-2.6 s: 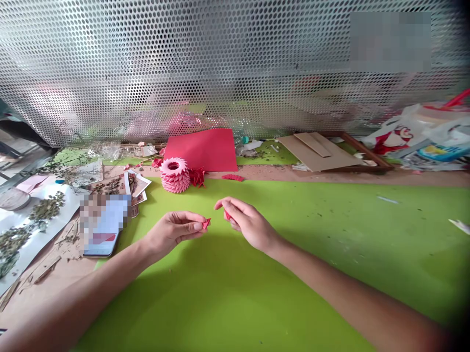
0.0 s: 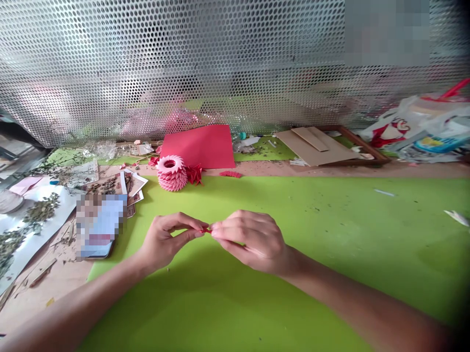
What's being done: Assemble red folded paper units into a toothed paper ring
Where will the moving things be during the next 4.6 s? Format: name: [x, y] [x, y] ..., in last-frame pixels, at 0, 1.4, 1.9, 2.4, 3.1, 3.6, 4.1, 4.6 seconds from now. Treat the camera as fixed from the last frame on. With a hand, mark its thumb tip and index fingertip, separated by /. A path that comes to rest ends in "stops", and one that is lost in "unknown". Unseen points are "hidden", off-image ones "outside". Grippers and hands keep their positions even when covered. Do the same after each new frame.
left hand: [203, 232]/[202, 232] [202, 234]/[203, 234] [201, 235]/[204, 236] [201, 234]/[202, 234] [198, 225]/[202, 221] [203, 232]/[205, 219] [203, 231]/[203, 223] [202, 232]/[202, 222]
right hand: [216, 235]/[212, 238] [215, 236]/[211, 237] [215, 237]/[212, 237] [215, 236]/[210, 236] [210, 225]/[209, 229] [209, 220]/[214, 233] [205, 224]/[213, 237] [208, 220]/[211, 232]

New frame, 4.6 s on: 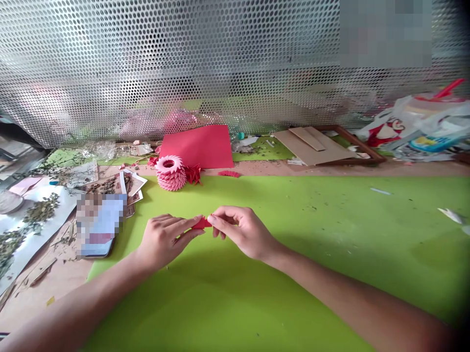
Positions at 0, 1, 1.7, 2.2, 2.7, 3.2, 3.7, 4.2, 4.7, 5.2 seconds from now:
right hand: [207, 218]/[210, 230] [204, 225]/[208, 239] [207, 221]/[212, 234] [207, 228]/[214, 244] [208, 228]/[216, 245] [207, 234]/[214, 248] [202, 233]/[210, 246] [210, 179]/[211, 187] [202, 181]/[201, 182] [222, 190]/[215, 188]

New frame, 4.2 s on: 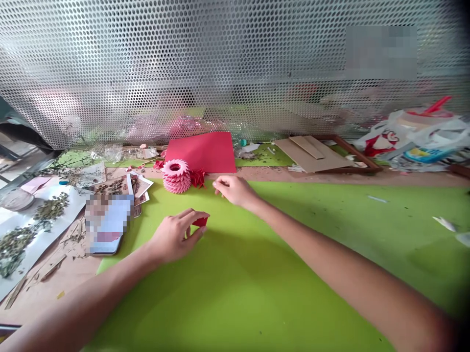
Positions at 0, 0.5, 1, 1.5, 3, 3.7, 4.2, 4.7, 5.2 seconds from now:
stack of red folded paper units: [201, 222] [204, 226] [205, 223] [204, 223] [205, 227] [202, 227] [204, 230] [204, 227] [210, 231]
red folded paper unit: hidden hidden hidden [234, 207] [219, 225] [219, 225] [218, 228] stops
left hand: [202, 227]/[208, 219] [208, 231]/[211, 221] [208, 230]/[210, 222] [208, 228]/[210, 221] [210, 233]/[211, 224] [206, 233]/[209, 222] stops
right hand: [214, 183]/[214, 191] [206, 185]/[205, 186] [225, 194]/[218, 193] [232, 209]/[230, 211] [217, 228]/[216, 233] [216, 230]/[218, 237] [214, 233]/[218, 243] [216, 234]/[212, 236] [217, 235]/[215, 237]

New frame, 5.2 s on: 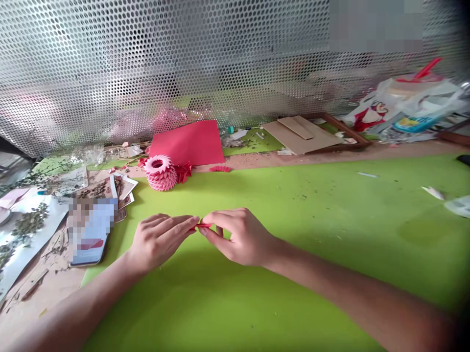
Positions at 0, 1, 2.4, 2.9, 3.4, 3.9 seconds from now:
right hand: [202, 231]/[201, 233] [201, 230]/[201, 235] [206, 232]/[211, 242] [204, 231]/[212, 244] [203, 229]/[210, 244] [200, 219]/[205, 233]

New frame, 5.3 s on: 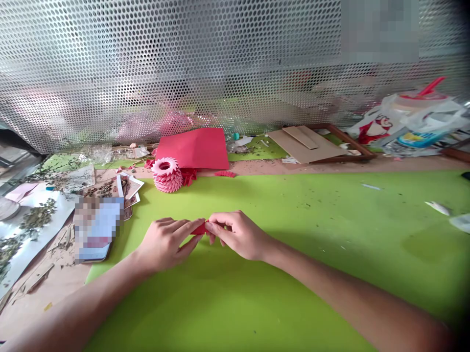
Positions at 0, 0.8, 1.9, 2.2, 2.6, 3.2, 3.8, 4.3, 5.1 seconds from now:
stack of red folded paper units: [199, 229] [200, 231] [202, 236] [201, 229] [202, 229] [200, 226] [201, 234] [202, 234] [200, 241]
left hand: [198, 235]/[204, 221] [198, 235]/[204, 222] [197, 237]/[205, 227] [200, 233]/[201, 220] [201, 235]/[202, 223] [199, 230]/[199, 222] [201, 238]/[206, 226] [200, 238]/[207, 226] [202, 244]/[202, 233]
right hand: [204, 225]/[210, 242] [204, 228]/[207, 241] [202, 235]/[211, 248] [204, 228]/[209, 240] [206, 228]/[211, 240] [205, 224]/[210, 239] [202, 232]/[209, 241] [204, 232]/[213, 245] [201, 238]/[208, 247]

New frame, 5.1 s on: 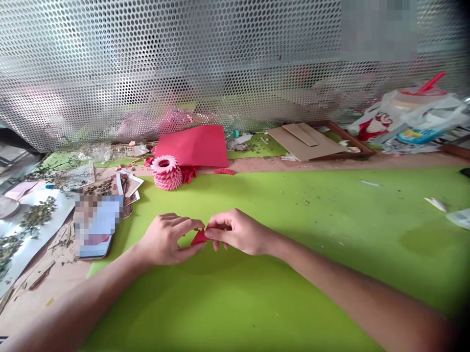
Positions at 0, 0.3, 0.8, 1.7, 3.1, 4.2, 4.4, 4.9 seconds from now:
stack of red folded paper units: [200, 238] [201, 243] [201, 242] [197, 229] [192, 215] [194, 223] [192, 223] [192, 219]
red folded paper unit: hidden hidden hidden hidden [214, 187] [212, 216] [214, 222] [213, 213]
left hand: [201, 241]/[202, 230] [204, 245]/[206, 235] [205, 246]/[206, 233] [203, 235]/[205, 222] [197, 220]/[199, 213] [200, 229]/[201, 222] [199, 228]/[198, 221] [192, 222]/[199, 218]
right hand: [201, 235]/[208, 244] [202, 243]/[214, 250] [202, 244]/[213, 251] [197, 229]/[206, 240] [209, 180]/[214, 187] [216, 220]/[208, 216] [218, 218]/[211, 222] [212, 224]/[201, 213]

